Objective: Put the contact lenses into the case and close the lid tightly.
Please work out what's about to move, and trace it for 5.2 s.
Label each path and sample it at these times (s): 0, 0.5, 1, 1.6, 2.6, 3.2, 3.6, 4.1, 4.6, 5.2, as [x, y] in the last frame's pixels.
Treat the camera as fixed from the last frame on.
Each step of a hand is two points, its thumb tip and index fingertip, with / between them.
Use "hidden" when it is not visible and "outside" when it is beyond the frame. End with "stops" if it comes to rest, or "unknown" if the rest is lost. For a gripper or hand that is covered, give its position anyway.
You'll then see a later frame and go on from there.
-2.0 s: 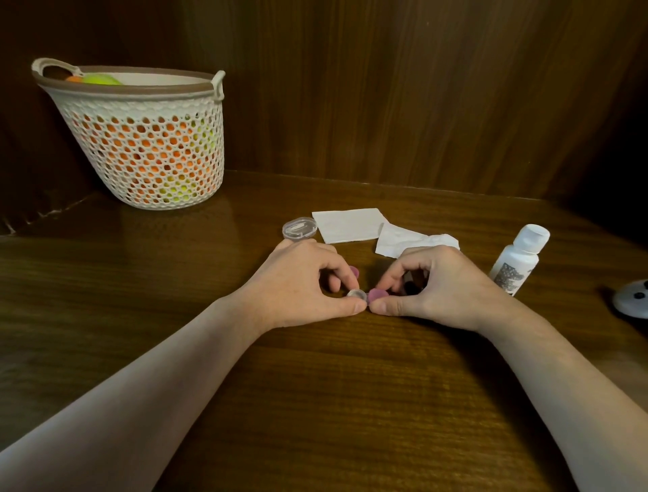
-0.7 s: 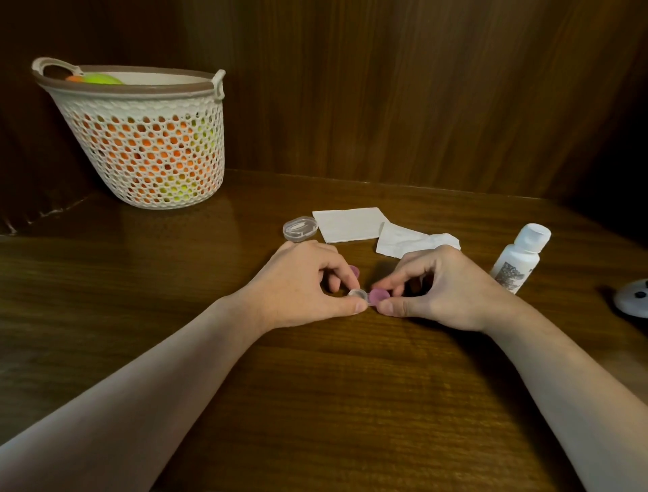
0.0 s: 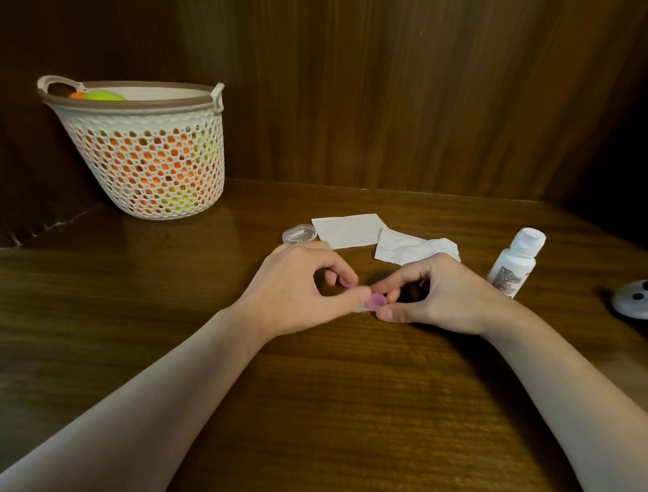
pink lens case cap: [346, 281] hidden hidden [366, 252] [354, 298] [353, 300] [359, 304] [355, 298] stops
left hand: [368, 288]/[358, 280] [352, 276]/[367, 265] [344, 245]/[356, 229] [350, 253]/[358, 219] [331, 238]/[336, 244] [334, 242]/[336, 248] [365, 296]/[355, 284] [375, 304]/[355, 292] [365, 306]/[366, 288] [372, 306]/[364, 286]
right hand: [377, 312]/[366, 289] [383, 262]/[377, 266] [384, 261]/[377, 249] [365, 265]/[361, 236] [353, 309]/[344, 287] [353, 315]/[340, 286] [377, 313]/[366, 280] [374, 308]/[367, 292] [372, 307]/[366, 293] [373, 310]/[368, 278]

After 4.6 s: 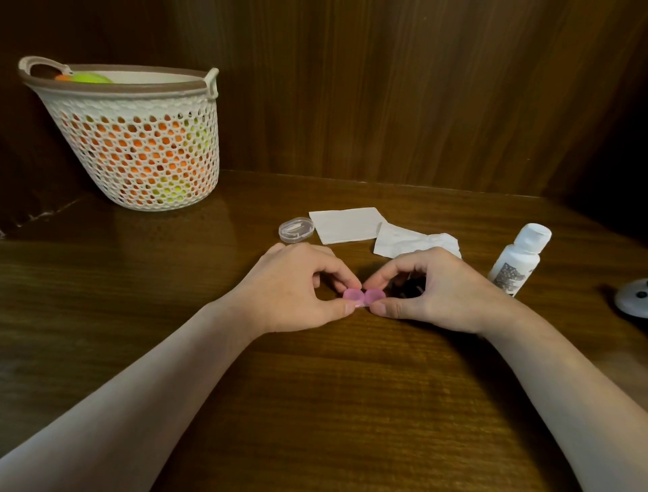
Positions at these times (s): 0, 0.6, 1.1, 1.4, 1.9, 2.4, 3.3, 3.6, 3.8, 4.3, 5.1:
left hand: [363, 302]/[364, 284] [371, 302]/[363, 282] [368, 301]/[363, 290] [356, 300]/[369, 285] [365, 302]/[352, 289] [354, 299]/[363, 289] [352, 296]/[366, 283] [364, 296]/[352, 281] [357, 295]/[358, 285] [364, 292]/[355, 284] [365, 287]/[359, 282]
right hand: [371, 304]/[365, 289] [371, 307]/[367, 273] [369, 306]/[368, 271] [371, 306]/[368, 272] [370, 306]/[368, 273] [369, 305]/[366, 274] [368, 301]/[367, 272] [367, 300]/[367, 271] [368, 301]/[368, 272] [367, 301]/[367, 271] [364, 298]/[363, 269]

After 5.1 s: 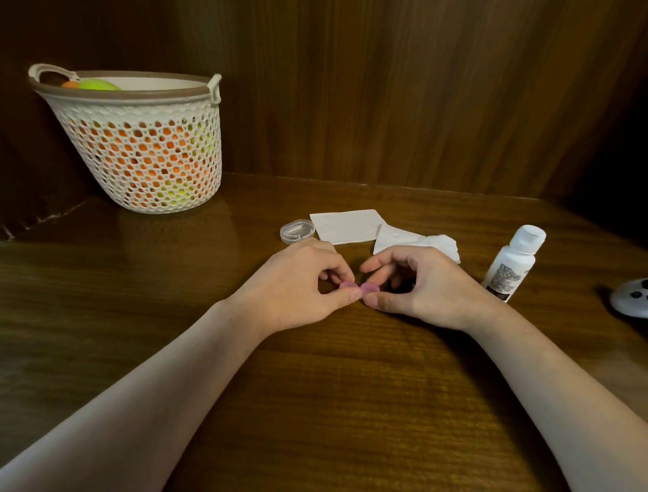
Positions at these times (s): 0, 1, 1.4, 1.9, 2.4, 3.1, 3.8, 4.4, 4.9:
translucent two-well contact lens case: [359, 291] [346, 289] [346, 289] [346, 289] [346, 289] [347, 287] [357, 255] [353, 257] [357, 249]
pink lens case cap: [370, 289] [356, 286] [356, 286] [356, 286] [356, 286] [357, 284] [367, 251] [364, 255] [369, 248]
pink lens case cap: [348, 286] [335, 286] [335, 286] [335, 286] [335, 286] [336, 286] [349, 252] [343, 255] [346, 247]
clear hinged plastic box: [298, 231] [348, 240] [350, 240] [354, 242] [369, 258] [328, 239] [353, 252] [353, 248] [356, 242]
left hand: [364, 287]/[358, 282] [349, 248]/[354, 224] [341, 244]/[345, 220] [343, 249]/[346, 226] [355, 271]/[361, 238] [322, 256]/[319, 225] [343, 271]/[342, 234] [345, 266]/[344, 232] [348, 255]/[344, 219]
right hand: [364, 298]/[363, 270] [365, 250]/[356, 220] [362, 252]/[351, 230] [369, 243]/[352, 236] [387, 215]/[380, 210] [350, 292]/[344, 277] [361, 254]/[357, 247] [372, 235]/[373, 215] [359, 259]/[370, 216]

